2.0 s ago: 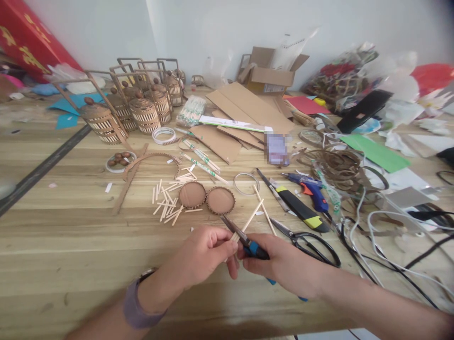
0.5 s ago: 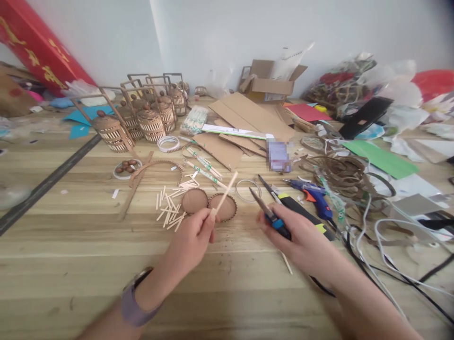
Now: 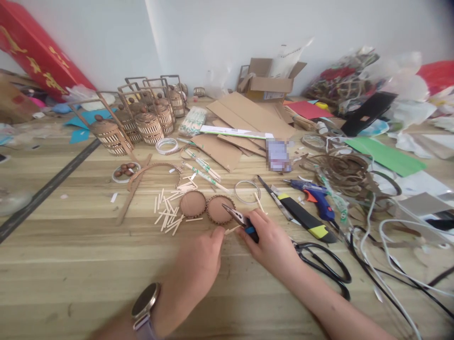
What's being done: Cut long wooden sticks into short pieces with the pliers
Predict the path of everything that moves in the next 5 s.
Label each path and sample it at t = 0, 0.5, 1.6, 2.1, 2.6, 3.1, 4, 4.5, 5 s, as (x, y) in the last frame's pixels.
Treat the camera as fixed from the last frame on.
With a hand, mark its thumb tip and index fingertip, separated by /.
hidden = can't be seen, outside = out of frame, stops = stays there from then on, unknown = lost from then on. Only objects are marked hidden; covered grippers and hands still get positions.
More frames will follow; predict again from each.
blue-handled pliers: (248, 227) (245, 230) (251, 243) (246, 248) (236, 246) (267, 258) (257, 263) stops
bunch of short wooden pieces: hidden hidden (227, 240) (229, 254) (226, 245) (222, 237) (234, 257) stops
partly cut wooden stick: (235, 229) (233, 231) (234, 252) (229, 263) (231, 216) (229, 224) (246, 245) stops
left hand: (212, 240)/(220, 240) (211, 244)/(218, 248) (240, 238)/(235, 254) (246, 249)/(236, 268) (239, 244)/(235, 247) (236, 233)/(232, 244) (248, 259)/(244, 274) (250, 260)/(245, 275) (251, 258)/(241, 276)
right hand: (240, 226)/(242, 227) (240, 230)/(243, 231) (246, 249)/(227, 224) (241, 254)/(224, 228) (224, 254)/(224, 223) (255, 272)/(249, 269) (256, 290)/(247, 282) (258, 293)/(250, 285) (249, 286)/(251, 285)

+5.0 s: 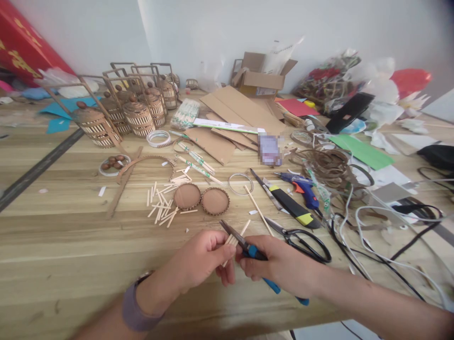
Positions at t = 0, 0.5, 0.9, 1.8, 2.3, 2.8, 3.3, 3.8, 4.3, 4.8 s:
blue-handled pliers: (252, 250) (252, 250) (251, 243) (240, 224) (257, 213) (246, 226) (241, 232) (252, 216) (263, 211) (264, 211)
bunch of short wooden pieces: (231, 243) (232, 243) (230, 234) (227, 226) (226, 222) (224, 229) (218, 223) (217, 222) (210, 216) hidden
partly cut wooden stick: (243, 232) (244, 232) (243, 224) (225, 227) (236, 218) (229, 243) hidden hidden hidden hidden
long wooden stick: (259, 212) (259, 212) (259, 212) (259, 212) (259, 212) (259, 212) (259, 212) (259, 212) (259, 212) (267, 228)
left hand: (247, 243)/(236, 261) (246, 240)/(240, 260) (239, 233)/(236, 254) (218, 232)/(222, 236) (230, 219)/(230, 237) (240, 227)/(235, 243) (231, 217)/(232, 230) (229, 216)/(228, 227) (219, 209)/(219, 219) (197, 198)/(197, 202)
right hand: (244, 269)/(245, 269) (249, 272)/(243, 265) (242, 256)/(239, 253) (235, 222)/(236, 224) (240, 213)/(247, 219) (232, 236)/(237, 232) (222, 248)/(224, 218) (237, 223)/(241, 214) (263, 217)/(263, 217) (255, 212)/(259, 217)

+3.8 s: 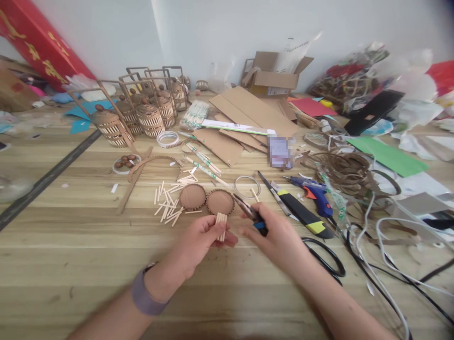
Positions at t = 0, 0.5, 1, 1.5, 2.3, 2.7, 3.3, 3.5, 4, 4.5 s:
blue-handled pliers: (257, 221) (269, 216) (270, 216) (265, 212) (245, 237) (253, 229) (239, 235) (255, 235) (246, 236) (267, 250)
bunch of short wooden pieces: (221, 225) (213, 218) hidden hidden hidden hidden hidden hidden hidden hidden
long wooden stick: (255, 196) (255, 196) (269, 234) (252, 212) (224, 201) (206, 185) (213, 189) (206, 187) (222, 200) (227, 206)
left hand: (232, 219)/(231, 231) (222, 211)/(222, 221) (201, 200)/(201, 203) (245, 242)/(239, 246) (238, 228)/(238, 237) (229, 219)/(231, 227) (232, 219)/(231, 225) (228, 215)/(228, 221) (240, 228)/(238, 226) (232, 232)/(232, 234)
right hand: (241, 227)/(245, 218) (269, 222)/(269, 222) (261, 217)/(264, 222) (247, 210)/(252, 215) (228, 246)/(228, 217) (232, 239)/(239, 233) (238, 261)/(232, 249) (238, 240)/(238, 232) (232, 242)/(235, 227) (257, 264)/(256, 268)

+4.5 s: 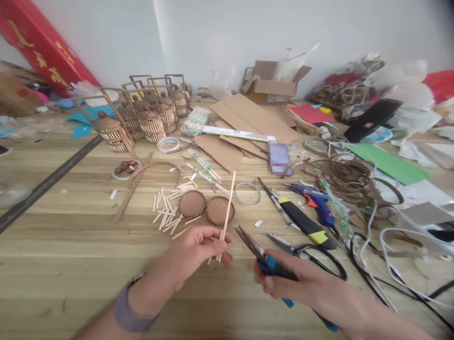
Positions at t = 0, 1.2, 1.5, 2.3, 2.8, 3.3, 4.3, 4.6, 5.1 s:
blue-handled pliers: (268, 263) (247, 246) (247, 247) (248, 245) (247, 248) stops
long wooden stick: (227, 215) (235, 215) (235, 216) (237, 214) (239, 219) stops
short wooden piece: (211, 257) (223, 248) stops
left hand: (232, 242)/(232, 244) (238, 249)/(245, 256) (238, 249)/(245, 257) (241, 248)/(244, 257) (240, 253)/(245, 263) stops
right hand: (257, 277)/(256, 281) (240, 259)/(239, 264) (239, 258)/(240, 264) (241, 257)/(238, 262) (241, 265)/(240, 265) (241, 268)/(238, 270) (240, 266)/(241, 269) stops

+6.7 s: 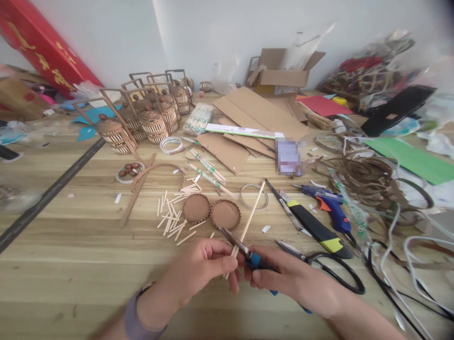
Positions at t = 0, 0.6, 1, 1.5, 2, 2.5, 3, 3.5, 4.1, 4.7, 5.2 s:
left hand: (245, 261)/(249, 274) (246, 263)/(251, 276) (247, 263)/(250, 276) (247, 265)/(251, 278) (244, 266)/(249, 279) (245, 265)/(249, 277) (244, 267)/(249, 279) (246, 269)/(253, 282) (245, 270)/(245, 283) (242, 269)/(240, 291) (246, 261)/(249, 285)
right hand: (247, 276)/(245, 281) (248, 274)/(245, 275) (248, 273)/(244, 275) (248, 275)/(245, 278) (250, 284)/(250, 283) (248, 281)/(247, 281) (253, 287)/(248, 283) (261, 295)/(252, 286) (258, 291)/(254, 287) (258, 286)/(252, 284) (260, 295)/(249, 284)

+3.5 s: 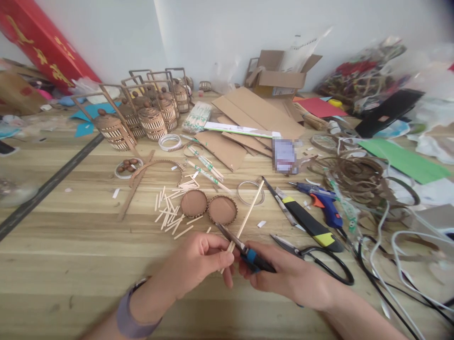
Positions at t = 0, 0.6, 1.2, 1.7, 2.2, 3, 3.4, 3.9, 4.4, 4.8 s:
blue-handled pliers: (250, 255) (250, 256) (250, 259) (250, 255) (250, 257) (251, 253) (267, 243) (246, 239) (244, 241) (243, 242)
long wooden stick: (243, 225) (243, 226) (243, 229) (243, 227) (243, 228) (246, 209) (247, 214) (266, 223) stops
short wooden piece: (227, 254) (227, 255) (227, 256) (227, 254) (227, 254) (226, 240) hidden hidden hidden hidden
left hand: (241, 258)/(247, 271) (240, 259)/(240, 272) (237, 259)/(235, 280) (242, 250)/(244, 274) (242, 250)/(241, 274) (230, 239)/(233, 254) (222, 237)/(226, 246) (216, 250)/(223, 254) (214, 255)/(220, 260) (219, 249)/(222, 257)
right hand: (255, 283)/(247, 276) (253, 280)/(249, 276) (253, 276)/(247, 274) (255, 283)/(244, 273) (255, 284)/(244, 274) (250, 269)/(242, 266) (257, 238)/(248, 231) (243, 240)/(241, 236) (244, 241)/(242, 240) (245, 243)/(242, 240)

